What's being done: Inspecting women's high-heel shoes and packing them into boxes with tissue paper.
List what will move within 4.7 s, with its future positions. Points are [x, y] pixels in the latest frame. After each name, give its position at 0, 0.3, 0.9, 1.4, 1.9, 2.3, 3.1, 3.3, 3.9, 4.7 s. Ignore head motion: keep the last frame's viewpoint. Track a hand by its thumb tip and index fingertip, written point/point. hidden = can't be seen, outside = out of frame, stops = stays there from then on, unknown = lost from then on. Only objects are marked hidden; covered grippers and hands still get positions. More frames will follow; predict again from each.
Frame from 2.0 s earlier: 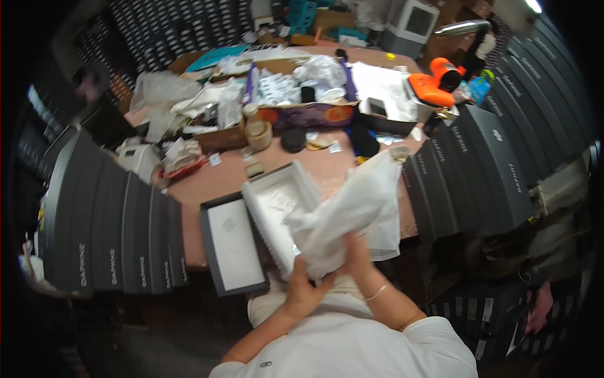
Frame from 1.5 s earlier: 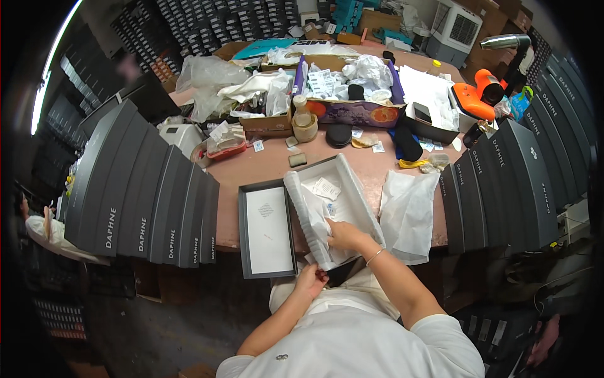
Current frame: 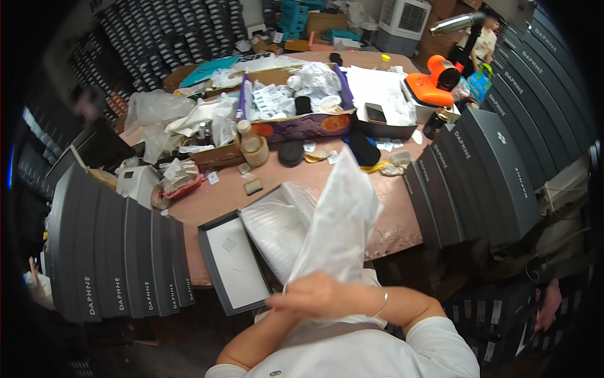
shoe in white dust bag: [338, 222] [279, 248] [299, 228] [294, 233] hidden hidden hidden hidden hidden hidden
gray shoebox base: [281, 227] [281, 227] [281, 227] [281, 227] [281, 227] [281, 227] [281, 227] [293, 236] [294, 247] hidden
gray DAPHNE shoebox lid: [234, 263] [234, 263] [234, 263] [233, 263] [233, 264] [197, 263] [208, 257] [288, 231] [296, 242] hidden
white ribbed foam sheet: [278, 227] [278, 227] [278, 227] [301, 221] [277, 237] [275, 244] [286, 238] [247, 224] hidden hidden
left hand: [322, 255]/[339, 246] [275, 276]/[254, 236] [317, 232]/[298, 223] [275, 281]/[268, 278] [276, 278]/[271, 274] [213, 302]/[214, 294] [213, 302]/[216, 282] [273, 278]/[271, 262] [269, 254]/[284, 244] [55, 312]/[49, 309]
right hand: [294, 305]/[281, 294] [358, 261]/[333, 247] [354, 253]/[354, 254] [329, 241]/[329, 231] [375, 209]/[373, 203] [277, 269]/[261, 231] [286, 257]/[271, 234] [315, 231]/[317, 203] [317, 247]/[322, 219] [308, 274]/[275, 229]

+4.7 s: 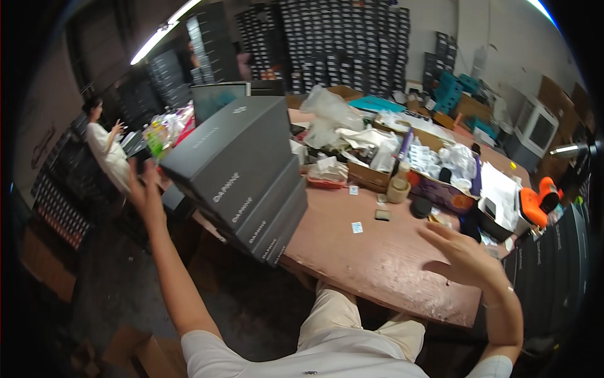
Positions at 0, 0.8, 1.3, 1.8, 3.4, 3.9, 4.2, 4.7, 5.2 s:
gray DAPHNE shoebox lid: [222, 134] [382, 263] [379, 241] [350, 247] stops
gray shoebox base: [247, 170] [378, 273] [399, 261] stops
white ribbed foam sheet: hidden hidden [399, 259] [397, 242] [352, 251] [356, 250] [394, 257] [399, 251] [397, 262]
white fabric dust bag: hidden hidden hidden [406, 263] [439, 209] [458, 250] stops
left hand: [145, 170]/[136, 164] [355, 273]/[355, 273] [322, 249]/[322, 238] [388, 323]/[394, 314] [391, 265]/[383, 255] [383, 266]/[373, 258] [393, 270]/[387, 263] [375, 277]/[371, 265] [368, 266]/[366, 264]
right hand: [425, 269]/[423, 229] [394, 291]/[401, 280] [365, 281]/[371, 268] [372, 275]/[371, 267] [424, 236]/[430, 235] [401, 268]/[407, 257] [450, 268]/[448, 265] [364, 293]/[369, 270] [423, 268]/[419, 265]

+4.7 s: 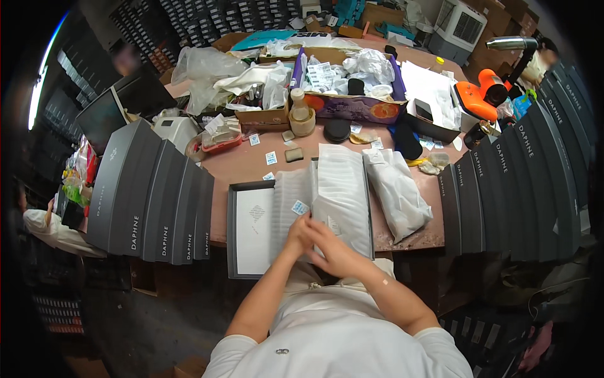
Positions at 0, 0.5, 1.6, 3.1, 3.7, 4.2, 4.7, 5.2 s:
gray shoebox base: [342, 208] [334, 211] [317, 202] stops
white ribbed foam sheet: [326, 200] [330, 212] [343, 185] stops
white fabric dust bag: [337, 196] [340, 198] [312, 199] [309, 185] stops
pink glitter high-heel shoe: hidden hidden [332, 241] [319, 238] [307, 233] [302, 236] [298, 237] [303, 247]
crumpled white tissue wad: hidden hidden hidden [359, 231] [301, 209] [309, 218] [312, 214] [315, 210]
left hand: [320, 225]/[312, 211] [304, 219]/[303, 216] [301, 200]/[316, 196] [302, 207]/[326, 225] [310, 258]/[304, 226] [302, 254]/[294, 226] [297, 260]/[290, 228] [303, 266]/[294, 235]
right hand: [306, 255]/[302, 228] [368, 206]/[365, 200] [349, 188]/[348, 183] [374, 249]/[370, 248] [301, 231]/[302, 207] [312, 231]/[314, 212] [308, 229]/[303, 218] [306, 234]/[305, 224]

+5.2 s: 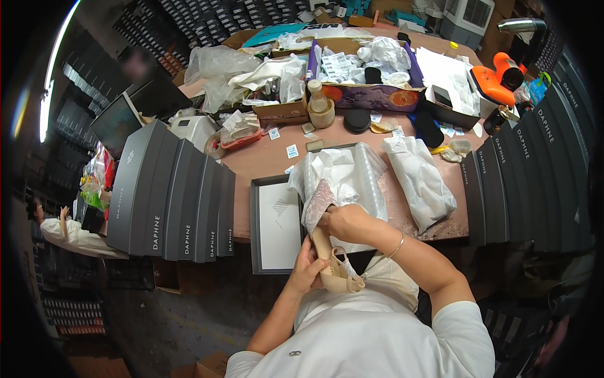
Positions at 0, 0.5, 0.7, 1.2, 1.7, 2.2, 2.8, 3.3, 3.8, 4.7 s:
pink glitter high-heel shoe: [327, 241] [316, 226] [311, 221] [320, 253] [316, 247] [308, 249] [323, 253] [318, 247] [324, 262] [325, 245]
crumpled white tissue wad: [337, 203] [340, 199] [340, 199] [340, 199] [340, 199] [340, 199] [340, 199] [339, 195] [313, 230] [312, 224]
white toe-shaping insert: hidden hidden hidden [347, 193] [347, 193] [351, 191] [313, 234] [306, 224] hidden hidden
left hand: [327, 260]/[317, 229] [312, 243]/[309, 218] [324, 244]/[304, 217] [288, 213]/[294, 202] [282, 231]/[308, 221] [275, 224]/[308, 218] [292, 238]/[317, 232] [304, 234]/[317, 233] [307, 243]/[322, 242] [297, 237]/[319, 229]
right hand: [329, 228]/[328, 217] [356, 208]/[358, 202] [310, 231]/[306, 211] [283, 259]/[293, 228] [278, 242]/[295, 227] [353, 195]/[350, 190] [325, 251]/[320, 241] [339, 210]/[354, 209] [318, 219]/[306, 198] [317, 247]/[310, 238]

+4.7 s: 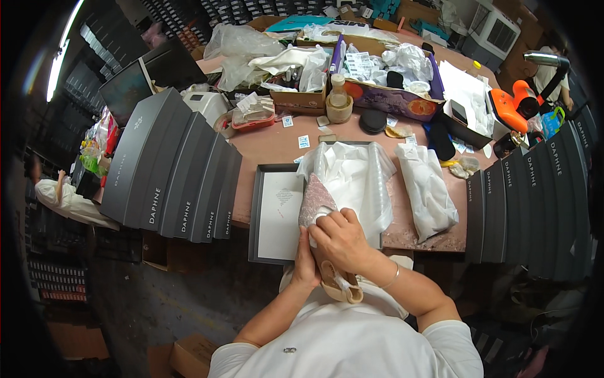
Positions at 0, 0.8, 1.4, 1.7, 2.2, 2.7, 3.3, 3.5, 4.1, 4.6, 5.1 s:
white fabric dust bag: [427, 190] [427, 190] [427, 190] [427, 190] [420, 179] [336, 189] [309, 223] [306, 187] [348, 179] stops
pink glitter high-heel shoe: [327, 239] [325, 233] [327, 232] [324, 220] [289, 190] stops
pink glitter high-heel shoe: hidden hidden hidden hidden hidden hidden hidden [386, 198] [365, 220] [331, 238] [309, 226]
crumpled white tissue wad: [322, 215] [312, 216] [310, 216] [305, 198] hidden hidden hidden hidden hidden hidden hidden
crumpled white tissue wad: hidden hidden hidden hidden hidden hidden hidden hidden [399, 222] [327, 214] [353, 179]
left hand: [300, 227]/[323, 222] [300, 227]/[322, 227] [292, 229]/[312, 225] [290, 208]/[310, 212] [374, 251]/[352, 209] [335, 227]/[331, 208] [271, 210]/[293, 198] [234, 177]/[252, 168] [328, 180]/[338, 177] [332, 247]/[337, 232] [305, 241]/[318, 224]
right hand: [321, 240]/[315, 230] [332, 225]/[343, 184] [323, 255]/[324, 249] [335, 226]/[332, 218] [416, 200]/[418, 197] [351, 216]/[353, 202] [365, 233]/[354, 194] [384, 217]/[396, 174] [408, 233]/[404, 197] [328, 228]/[332, 205] [352, 188]/[352, 174]

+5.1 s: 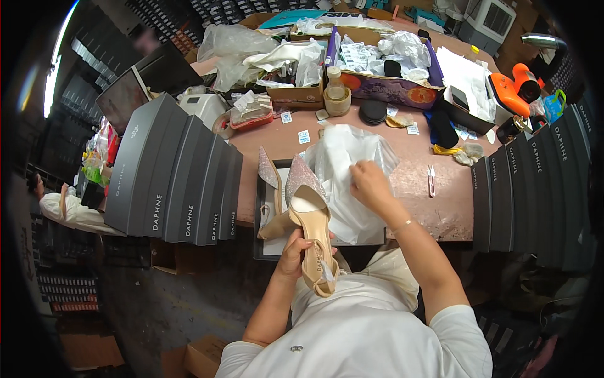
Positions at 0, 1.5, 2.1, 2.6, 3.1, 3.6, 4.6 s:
pink glitter high-heel shoe: [311, 225] [311, 252] [307, 241] [330, 261] [328, 255] [331, 257] [327, 249]
crumpled white tissue wad: [353, 175] hidden hidden [358, 193] [355, 187] [324, 242] [321, 229]
white toe-shaping insert: [307, 199] [359, 185] [352, 184] [323, 244] [324, 239] hidden hidden
left hand: [308, 241]/[321, 223] [271, 197]/[287, 189] [275, 199]/[298, 189] [305, 217]/[328, 211] [334, 251]/[333, 233] [321, 244]/[329, 231] [309, 233]/[326, 229]
right hand: [353, 184]/[352, 170] [269, 243]/[274, 208] [354, 196]/[356, 179] [329, 238]/[332, 231] [359, 190]/[351, 174] [335, 256]/[323, 227] [329, 240]/[331, 223]

